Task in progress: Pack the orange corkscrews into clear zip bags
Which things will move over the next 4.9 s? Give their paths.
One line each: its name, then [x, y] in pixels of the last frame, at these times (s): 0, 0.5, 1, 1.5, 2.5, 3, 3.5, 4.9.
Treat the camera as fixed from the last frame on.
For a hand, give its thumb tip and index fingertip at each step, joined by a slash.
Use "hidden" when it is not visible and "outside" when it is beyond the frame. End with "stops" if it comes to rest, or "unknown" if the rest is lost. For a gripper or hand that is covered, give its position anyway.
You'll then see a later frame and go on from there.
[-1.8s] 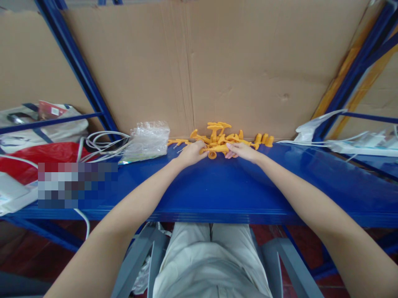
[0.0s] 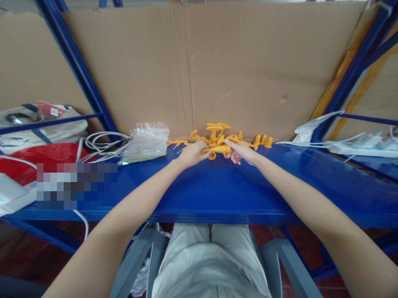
orange T-handled corkscrew: [206, 150] [206, 146] [244, 127] [244, 139] hidden hidden hidden hidden
orange corkscrew sleeve: [223, 149] [222, 144] [255, 131] [249, 140] stops
orange T-handled corkscrew: [178, 144] [178, 144] [180, 146] [181, 148] [181, 153] [182, 151] [193, 150] [201, 152]
orange corkscrew sleeve: [269, 142] [269, 142] [269, 142] [269, 142] hidden hidden hidden [233, 150]
left hand: [208, 153]/[206, 152] [207, 147]/[208, 143] [182, 151]/[182, 148] [179, 149]/[180, 151] [190, 148]/[184, 154] [185, 150]/[182, 154] [198, 147]/[193, 152] [204, 153]/[201, 153]
right hand: [223, 139]/[228, 156] [224, 142]/[226, 144] [250, 134]/[253, 127] [248, 144]/[248, 137] [273, 136]/[276, 130] unknown

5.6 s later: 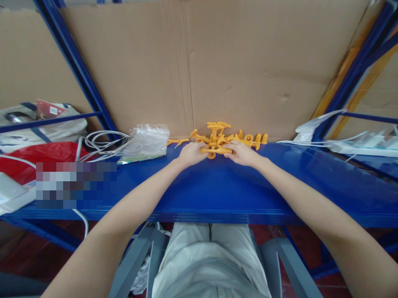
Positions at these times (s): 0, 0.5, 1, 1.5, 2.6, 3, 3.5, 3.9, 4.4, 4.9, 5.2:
orange T-handled corkscrew: [205, 150] [204, 150] [205, 149] [205, 149] [205, 149] [205, 149] [205, 149] [222, 127] [226, 137] hidden hidden
orange corkscrew sleeve: [224, 150] [224, 148] [223, 148] [224, 147] [225, 147] [224, 147] [223, 147] [239, 131] [236, 141] hidden hidden
left hand: [207, 152]/[206, 151] [208, 153]/[205, 151] [210, 151]/[206, 149] [210, 151]/[206, 150] [210, 150]/[207, 149] [210, 150]/[206, 149] [210, 150]/[205, 148] [192, 141]/[193, 133] [183, 151]/[184, 148] [180, 150]/[180, 150] [183, 150]/[183, 153]
right hand: [224, 153]/[219, 149] [223, 153]/[220, 147] [224, 144]/[228, 152] [226, 148]/[227, 147] [225, 138]/[229, 152] [225, 139]/[227, 149] [223, 144]/[225, 150] [237, 133]/[240, 130] [235, 144]/[230, 138] [231, 145]/[229, 138] [229, 145]/[230, 137]

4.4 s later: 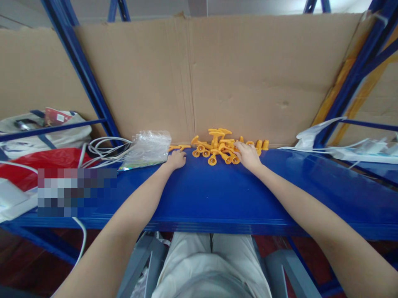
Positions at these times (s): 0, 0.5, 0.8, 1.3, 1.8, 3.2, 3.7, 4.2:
orange T-handled corkscrew: [183, 147] [183, 147] [186, 149] [197, 159] [192, 160] [197, 165] [198, 164] [201, 161]
orange corkscrew sleeve: [259, 147] [259, 147] [259, 147] [259, 147] [259, 147] [276, 154] [255, 144] [234, 155]
left hand: [184, 157]/[186, 154] [182, 156]/[181, 156] [185, 156]/[185, 159] [199, 163]/[200, 167] [187, 162]/[194, 159] [192, 169]/[194, 166] [194, 166]/[195, 166] [197, 163]/[199, 162]
right hand: [236, 151]/[231, 145] [232, 151]/[231, 144] [231, 152]/[231, 143] [231, 151]/[233, 142] [264, 139]/[263, 128] [271, 151]/[270, 148] [254, 149]/[251, 142] [235, 158]/[233, 151]

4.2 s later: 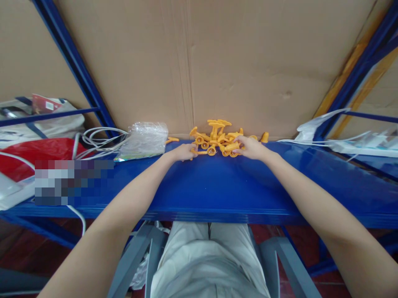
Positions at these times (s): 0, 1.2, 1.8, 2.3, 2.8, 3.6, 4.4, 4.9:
orange T-handled corkscrew: [199, 152] [201, 152] [203, 146] [206, 147] stops
orange corkscrew sleeve: [233, 147] [226, 148] [225, 145] [227, 146] [227, 145] stops
left hand: [195, 155]/[197, 154] [200, 156]/[199, 156] [206, 149]/[205, 148] [207, 150]/[208, 147] [208, 149]/[208, 145] [210, 148]/[206, 144] [210, 146]/[206, 142] [210, 145]/[206, 140]
right hand: [234, 150]/[231, 143] [227, 152]/[225, 145] [225, 149]/[224, 142] [226, 150]/[224, 143] [227, 148]/[226, 142] [225, 148]/[227, 143] [226, 134]/[232, 151] [228, 132]/[232, 146]

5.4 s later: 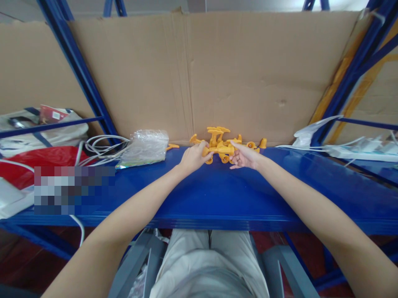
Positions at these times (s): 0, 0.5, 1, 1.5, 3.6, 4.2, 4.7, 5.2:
orange T-handled corkscrew: [206, 151] [205, 151] [223, 137] [223, 141] hidden hidden hidden hidden
orange corkscrew sleeve: [226, 150] [224, 150] [240, 135] [233, 141] hidden hidden hidden hidden
orange T-handled corkscrew: [172, 146] [172, 146] [172, 146] [172, 146] [186, 160] [187, 160] [200, 148] [204, 154]
orange corkscrew sleeve: [263, 143] [263, 143] [263, 143] [263, 143] [264, 140] [253, 128] [226, 150] [224, 154]
left hand: [210, 153]/[207, 147] [210, 153]/[205, 148] [192, 147]/[190, 138] [176, 154]/[174, 151] [181, 158]/[187, 156] [181, 161]/[186, 160] [195, 151]/[199, 148] [205, 156]/[206, 153]
right hand: [229, 140]/[230, 154] [225, 146]/[228, 153] [237, 134]/[243, 135] [230, 145]/[228, 140] [260, 145]/[259, 143] [250, 134]/[251, 122] [229, 154]/[224, 149] [225, 156]/[219, 154]

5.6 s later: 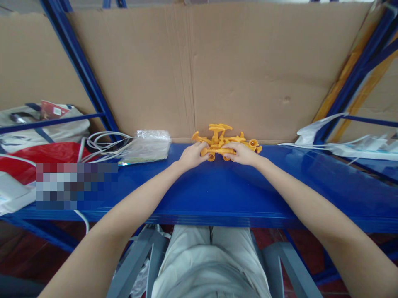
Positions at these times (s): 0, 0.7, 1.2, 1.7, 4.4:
left hand: [208, 154]/[208, 149] [209, 151]/[204, 147] [208, 151]/[204, 148] [209, 150]/[203, 148] [168, 145]/[169, 139]
right hand: [224, 154]/[218, 150] [224, 146]/[225, 150] [224, 143]/[225, 150] [222, 150]/[226, 150] [234, 146]/[232, 141]

